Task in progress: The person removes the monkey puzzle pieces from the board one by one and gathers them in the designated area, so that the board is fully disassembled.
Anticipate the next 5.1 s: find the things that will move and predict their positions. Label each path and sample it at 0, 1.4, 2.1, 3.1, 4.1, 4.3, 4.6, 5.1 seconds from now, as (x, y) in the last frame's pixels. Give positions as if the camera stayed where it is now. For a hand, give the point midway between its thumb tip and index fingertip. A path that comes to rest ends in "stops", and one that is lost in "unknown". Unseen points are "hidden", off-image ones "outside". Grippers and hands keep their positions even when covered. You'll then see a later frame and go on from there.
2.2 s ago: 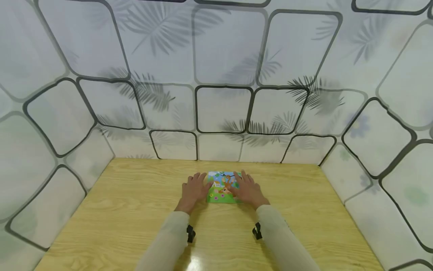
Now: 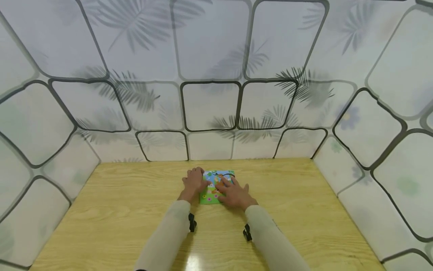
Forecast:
puzzle piece with sky and green leaves: (208, 175) (206, 203) (205, 213) stops
left hand: (207, 177) (203, 198) (204, 210) (209, 183) (213, 176) stops

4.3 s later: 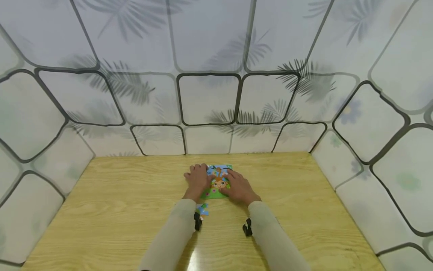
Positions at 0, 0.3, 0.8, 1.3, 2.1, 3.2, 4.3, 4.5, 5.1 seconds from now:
puzzle piece with monkey tail on branch: (216, 169) (216, 169) (215, 169) (213, 169) (213, 191) (221, 207) stops
left hand: (211, 172) (211, 170) (209, 170) (206, 169) (209, 189) (214, 204) (217, 180) (218, 177) (223, 173)

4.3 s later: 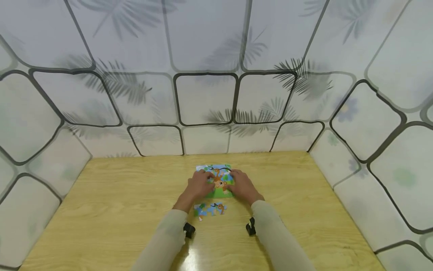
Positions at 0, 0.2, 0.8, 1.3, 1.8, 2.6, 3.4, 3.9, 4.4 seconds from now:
puzzle piece with dark branch and sky: (225, 169) (225, 169) (225, 169) (226, 169) (224, 168) (221, 181) (229, 201) (233, 212) (235, 208)
left hand: (215, 180) (217, 177) (221, 173) (222, 173) (219, 166) (217, 181) (228, 201) (231, 205) (234, 207)

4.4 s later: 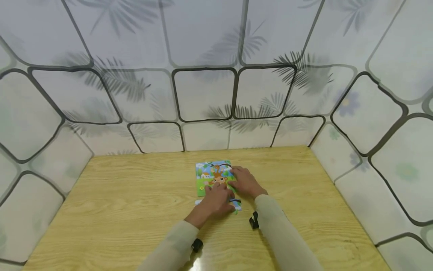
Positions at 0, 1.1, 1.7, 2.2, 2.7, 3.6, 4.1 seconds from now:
puzzle piece with small white house: (204, 175) (204, 175) (204, 175) (206, 175) (204, 174) (205, 199) (205, 216)
left hand: (235, 203) (203, 175) (203, 175) (203, 175) (200, 176) (200, 196) (200, 213)
right hand: (229, 175) (229, 176) (223, 180) (219, 182) stops

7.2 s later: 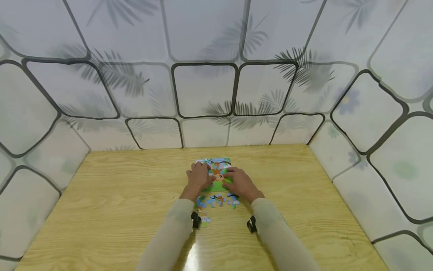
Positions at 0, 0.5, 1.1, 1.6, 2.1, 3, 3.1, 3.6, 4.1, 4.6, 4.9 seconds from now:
puzzle piece with monkey face: (217, 174) (217, 174) (217, 174) (217, 174) (213, 173) (217, 205) (218, 207) (219, 217) stops
left hand: (213, 173) (213, 173) (213, 173) (213, 170) (210, 168) (216, 194) (217, 196) (218, 208) (217, 205) (214, 193) (217, 179)

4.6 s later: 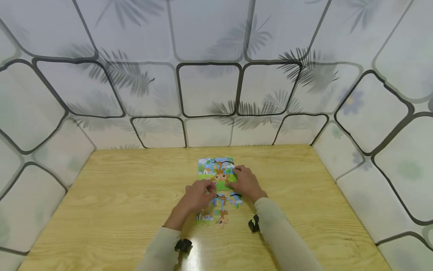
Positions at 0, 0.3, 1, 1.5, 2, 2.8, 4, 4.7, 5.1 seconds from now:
puzzle piece with monkey ear and greenery: (229, 173) (229, 173) (229, 173) (229, 171) (226, 169) (225, 188) (239, 214) stops
left hand: (217, 192) (220, 179) (226, 172) (226, 171) (222, 168) (221, 189) (234, 211) (217, 189) (203, 182)

